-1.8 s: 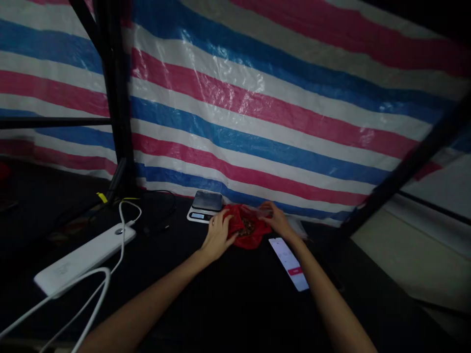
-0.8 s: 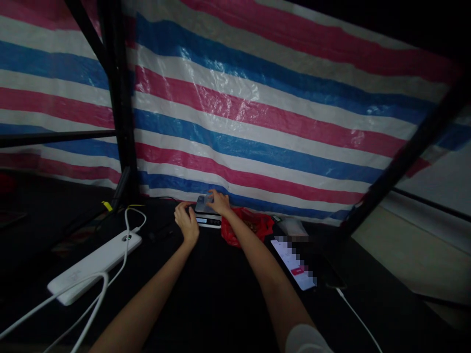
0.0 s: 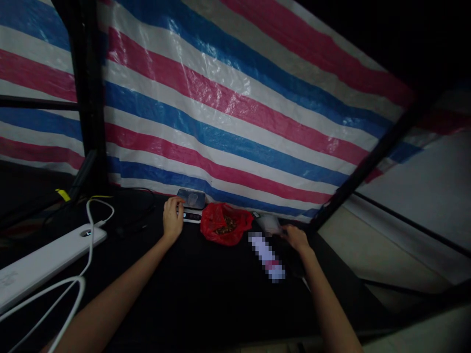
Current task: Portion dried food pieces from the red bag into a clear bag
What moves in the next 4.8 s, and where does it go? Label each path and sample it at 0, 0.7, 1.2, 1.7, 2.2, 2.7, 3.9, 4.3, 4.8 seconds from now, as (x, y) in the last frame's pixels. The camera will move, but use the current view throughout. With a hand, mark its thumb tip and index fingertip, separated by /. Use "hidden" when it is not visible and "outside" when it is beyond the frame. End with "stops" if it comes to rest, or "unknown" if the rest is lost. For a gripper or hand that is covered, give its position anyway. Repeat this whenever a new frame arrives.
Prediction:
small clear plastic bag: (271, 225) (274, 216) (198, 204) (203, 205) (203, 212) (208, 217) (211, 222) (209, 224) (211, 226)
left hand: (181, 204)/(185, 203) (183, 205)/(184, 204) (199, 217)/(202, 216) (203, 217)/(203, 219) (207, 223)/(206, 224) (208, 223)/(210, 223) (207, 227)/(211, 216) (214, 236)/(214, 214) (214, 236)/(213, 215)
right hand: (285, 234)/(280, 226) (288, 217)/(288, 218) (206, 224)/(200, 217) (209, 224)/(204, 215) (211, 221)/(208, 216) (211, 221)/(208, 219) (217, 220)/(216, 218) (215, 222)/(212, 219) (217, 220)/(217, 217)

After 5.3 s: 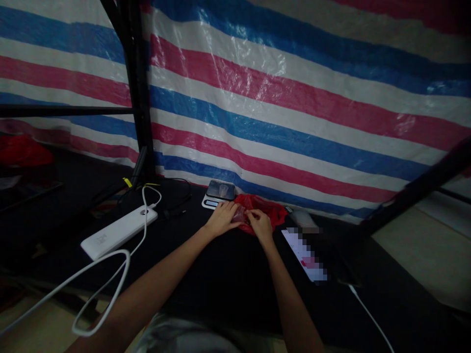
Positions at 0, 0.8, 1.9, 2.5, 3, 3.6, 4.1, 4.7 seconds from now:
small clear plastic cup: (223, 189) (223, 189) (243, 183) (265, 209) (258, 210) (266, 210) (260, 196) (240, 196)
small clear plastic bag: (240, 215) (240, 214) (225, 198) (234, 208) (236, 209) (233, 206) stops
left hand: (243, 223)/(241, 207) (243, 222)/(242, 205) (231, 203)/(229, 195) (240, 213)/(239, 203) (240, 213)/(236, 204) (238, 209)/(235, 200) stops
right hand: (247, 211)/(246, 213) (244, 211)/(244, 213) (241, 185)/(242, 178) (271, 213)/(266, 209) (260, 215)/(257, 212) (260, 215)/(260, 206) (255, 200)/(254, 190) (242, 199)/(234, 191)

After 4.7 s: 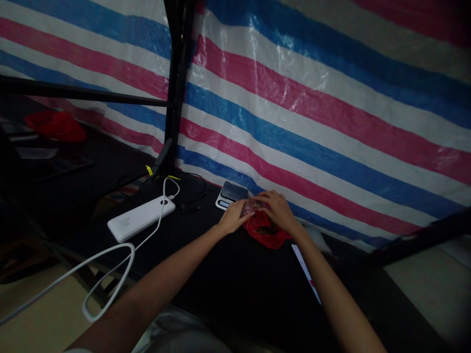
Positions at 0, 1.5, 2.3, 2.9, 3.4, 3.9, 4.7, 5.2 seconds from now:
small clear plastic cup: (259, 204) (270, 225) (289, 215) (265, 210) (270, 209) (275, 218) (270, 227) (284, 224)
small clear plastic bag: (248, 209) (250, 218) stops
left hand: (254, 214)/(251, 204) (256, 221)/(251, 212) (256, 220)/(252, 209) (256, 223)/(253, 210) (255, 222)/(253, 210) stops
right hand: (260, 207)/(252, 198) (269, 233)/(262, 222) (283, 219)/(283, 209) (265, 213)/(258, 204) (275, 212)/(265, 204) (280, 222)/(272, 215) (266, 232)/(261, 222) (280, 229)/(277, 218)

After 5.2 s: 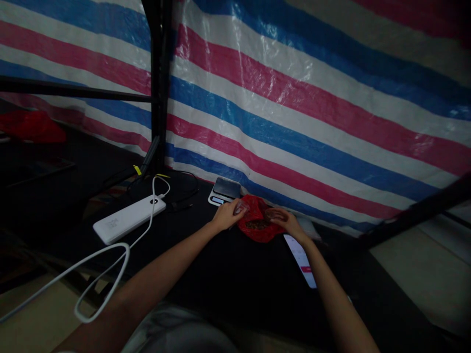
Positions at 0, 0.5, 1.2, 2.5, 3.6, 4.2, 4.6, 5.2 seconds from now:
small clear plastic cup: (275, 215) (269, 204) (252, 204) (273, 220) (269, 221) (255, 221) (261, 222) (271, 216)
small clear plastic bag: (240, 209) (241, 211) (242, 211) (239, 190) (234, 190) (234, 190) (234, 190) hidden
left hand: (246, 211)/(242, 205) (247, 213)/(245, 205) (248, 214)/(245, 204) (241, 193)/(240, 185) (246, 207)/(242, 216) (245, 213)/(244, 218) (244, 211)/(243, 216) unknown
right hand: (272, 220)/(269, 210) (265, 209)/(262, 197) (257, 207)/(247, 199) (273, 225)/(272, 214) (266, 224)/(266, 214) (255, 225)/(252, 216) (257, 224)/(257, 216) (270, 221)/(271, 211)

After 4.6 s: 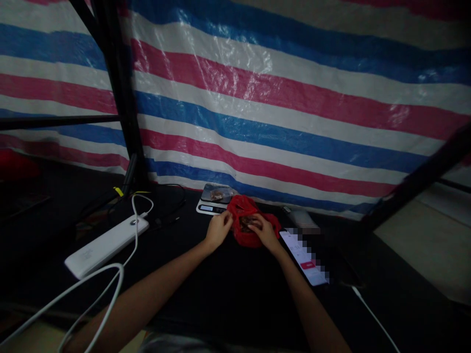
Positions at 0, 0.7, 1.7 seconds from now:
small clear plastic cup: (252, 224) (260, 216) (233, 197)
small clear plastic bag: (219, 194) hidden (210, 213)
right hand: (248, 227)/(248, 218) (260, 221)/(260, 210) (229, 201)/(229, 189)

